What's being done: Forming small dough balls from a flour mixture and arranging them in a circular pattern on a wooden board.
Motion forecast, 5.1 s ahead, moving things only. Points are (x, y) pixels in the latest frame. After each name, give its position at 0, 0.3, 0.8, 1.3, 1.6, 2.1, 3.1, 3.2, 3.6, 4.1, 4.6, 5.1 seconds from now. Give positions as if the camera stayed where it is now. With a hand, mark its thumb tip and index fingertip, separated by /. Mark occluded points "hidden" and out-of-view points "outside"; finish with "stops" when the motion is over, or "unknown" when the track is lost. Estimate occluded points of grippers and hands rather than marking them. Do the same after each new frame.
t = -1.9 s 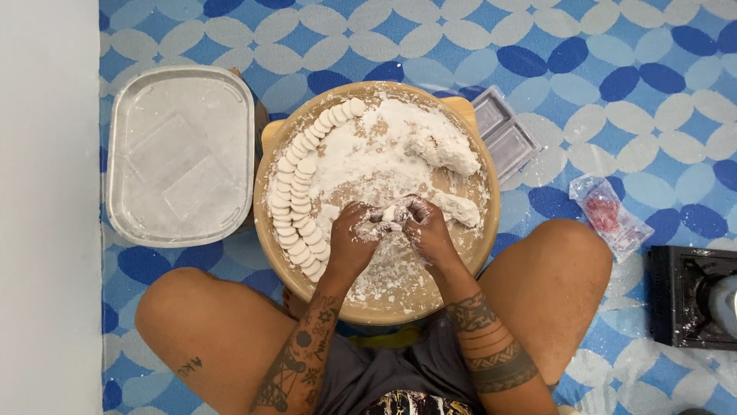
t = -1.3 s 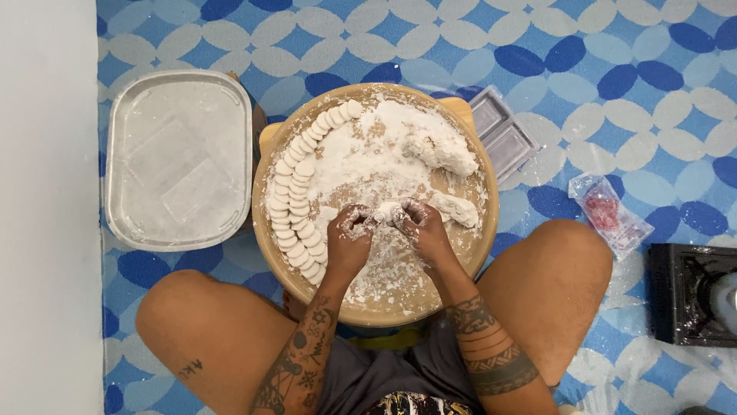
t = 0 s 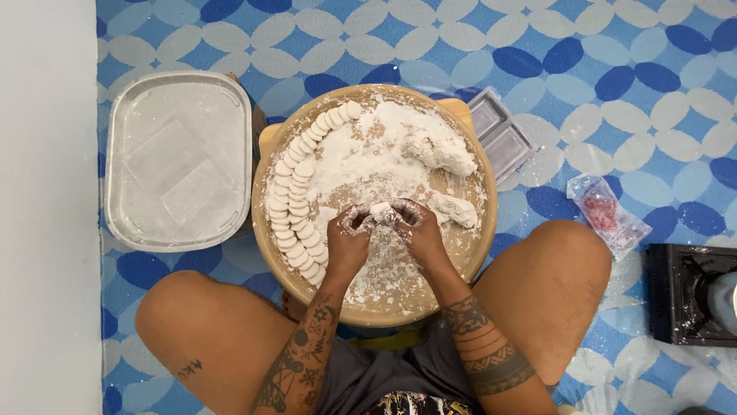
small white dough disc: (380, 211) (387, 210) (391, 215) (397, 219) (390, 213) (387, 212) (381, 209) (381, 208) (383, 210) (386, 213) (382, 211) (393, 210)
left hand: (375, 227)/(372, 219) (375, 226)/(368, 215) (384, 228)/(377, 201) (391, 235)/(384, 218) (383, 227)/(375, 213) (381, 241)/(375, 230) (370, 226)/(363, 217) (379, 221)/(369, 211) (375, 236)/(367, 226) (386, 225)/(378, 218) (359, 235)/(358, 230) (367, 244)/(369, 239)
right hand: (389, 221)/(390, 214) (393, 208)/(390, 208) (398, 204)/(395, 204) (401, 202)/(402, 214) (389, 216)/(394, 220) (392, 225)/(392, 219) (398, 214)/(396, 204) (398, 213)/(396, 202) (392, 218)/(392, 208) (404, 216)/(408, 195) (386, 224)/(388, 207) (402, 216)/(405, 197)

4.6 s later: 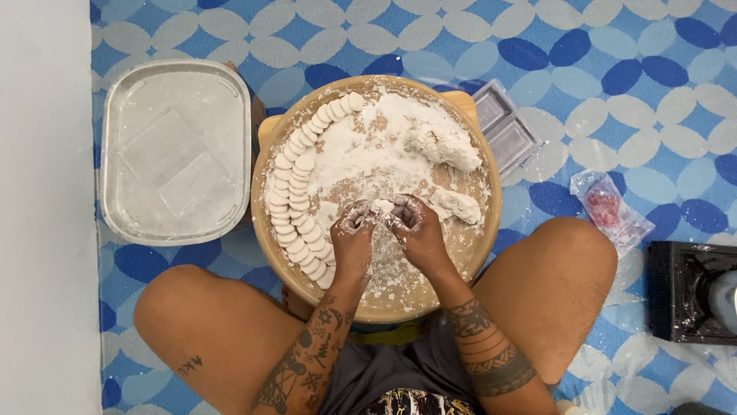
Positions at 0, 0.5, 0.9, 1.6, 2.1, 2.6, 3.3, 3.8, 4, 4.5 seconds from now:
left hand: (360, 230)/(359, 225) (368, 240)/(370, 234) (376, 227)/(371, 221) (377, 229)/(375, 221) (375, 226)/(380, 226) (373, 227)/(375, 226) (378, 229)/(378, 227) (377, 230)/(378, 226) (381, 228)/(377, 223) (373, 225)/(372, 224)
right hand: (387, 219)/(390, 202) (404, 211)/(407, 192) (403, 209)/(400, 194) (400, 214)/(401, 202) (403, 208)/(394, 198) (404, 220)/(400, 196) (400, 215)/(396, 202) (397, 217)/(399, 203) (399, 219)/(399, 203) (401, 216)/(402, 197)

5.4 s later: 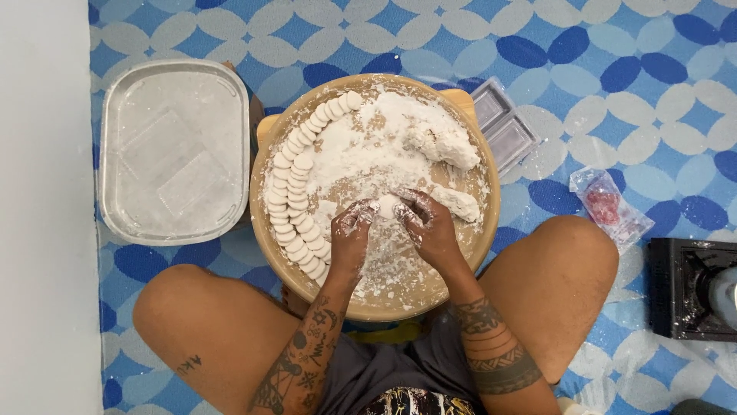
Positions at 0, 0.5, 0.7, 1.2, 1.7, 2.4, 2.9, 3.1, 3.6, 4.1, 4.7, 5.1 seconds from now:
small white dough disc: (387, 204) (389, 204) (389, 204) (388, 202) (391, 203) (293, 159) (307, 156) stops
small white dough piece: hidden hidden hidden hidden hidden hidden hidden hidden (469, 209) (489, 194) (427, 201) (392, 209)
left hand: (375, 221)/(374, 218) (375, 222)/(375, 218) (375, 225)/(373, 221) (371, 225)/(370, 222) (380, 224)/(375, 218) (303, 171)/(283, 158) (415, 223)/(415, 208) (417, 226)/(417, 212) (426, 236)/(433, 209) (432, 236)/(437, 215) (412, 220)/(405, 207) (385, 215)/(382, 211)
right hand: (403, 212)/(402, 197) (406, 209)/(411, 177) (407, 212)/(413, 179) (400, 212)/(408, 179) (410, 209)/(414, 184) (448, 213)/(451, 197) (451, 218)/(465, 201) (458, 223)/(464, 204) (463, 221)/(471, 213) (481, 199)/(482, 197) (431, 204)/(431, 194) (406, 211)/(402, 205)

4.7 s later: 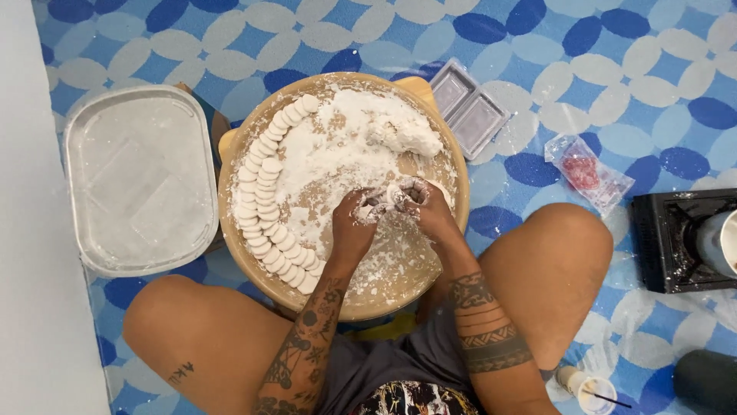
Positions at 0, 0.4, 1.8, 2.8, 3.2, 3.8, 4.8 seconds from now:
small white dough piece: (393, 194) (357, 207) (367, 198) (361, 202) (366, 204) (367, 205) (370, 198)
left hand: (382, 215)/(373, 203) (352, 214)/(348, 210) (369, 207)/(360, 194) (352, 216)/(343, 210) (357, 216)/(348, 207) (354, 213)/(357, 210) (356, 221)/(348, 213)
right hand: (397, 196)/(396, 187) (370, 208)/(365, 202) (379, 200)/(376, 196) (367, 210)/(367, 201) (375, 205)/(374, 205) (386, 205)/(385, 198) (392, 202)/(397, 201)

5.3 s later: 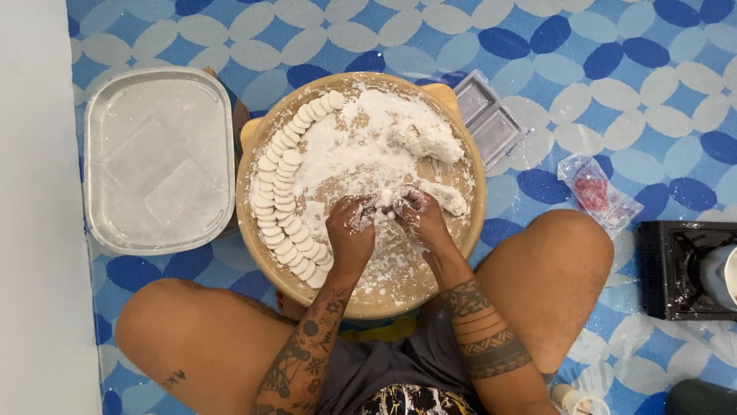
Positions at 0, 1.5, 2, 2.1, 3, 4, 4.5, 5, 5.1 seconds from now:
left hand: (369, 215)/(371, 207) (376, 213)/(368, 195) (382, 209)/(370, 189) (377, 216)/(370, 200) (379, 223)/(381, 205) (373, 230)/(374, 212) (370, 217)/(363, 209) (382, 212)/(376, 196) (381, 211)/(377, 200)
right hand: (402, 200)/(402, 198) (411, 210)/(405, 216) (402, 208)/(400, 201) (399, 208)/(397, 203) (403, 209)/(408, 198) (405, 205)/(408, 203) (390, 212)/(392, 203) (398, 200)/(398, 192) (401, 194)/(403, 188)

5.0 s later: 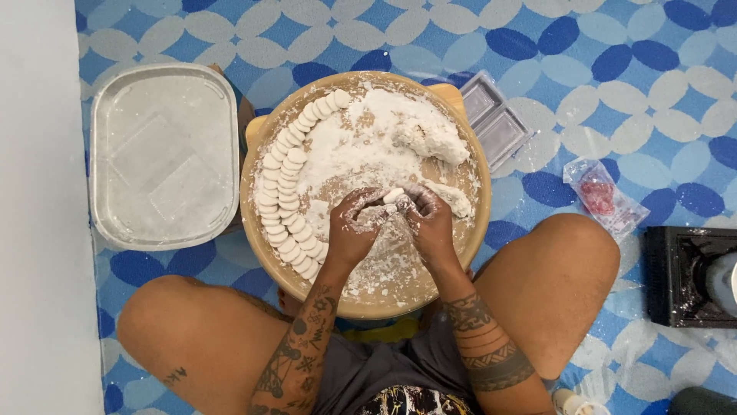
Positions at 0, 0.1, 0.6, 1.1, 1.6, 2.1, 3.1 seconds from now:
left hand: (387, 212)/(380, 196) (386, 211)/(381, 200) (390, 205)/(381, 196) (377, 214)/(374, 201) (370, 213)/(365, 202) (383, 209)/(379, 200) (375, 213)/(369, 189)

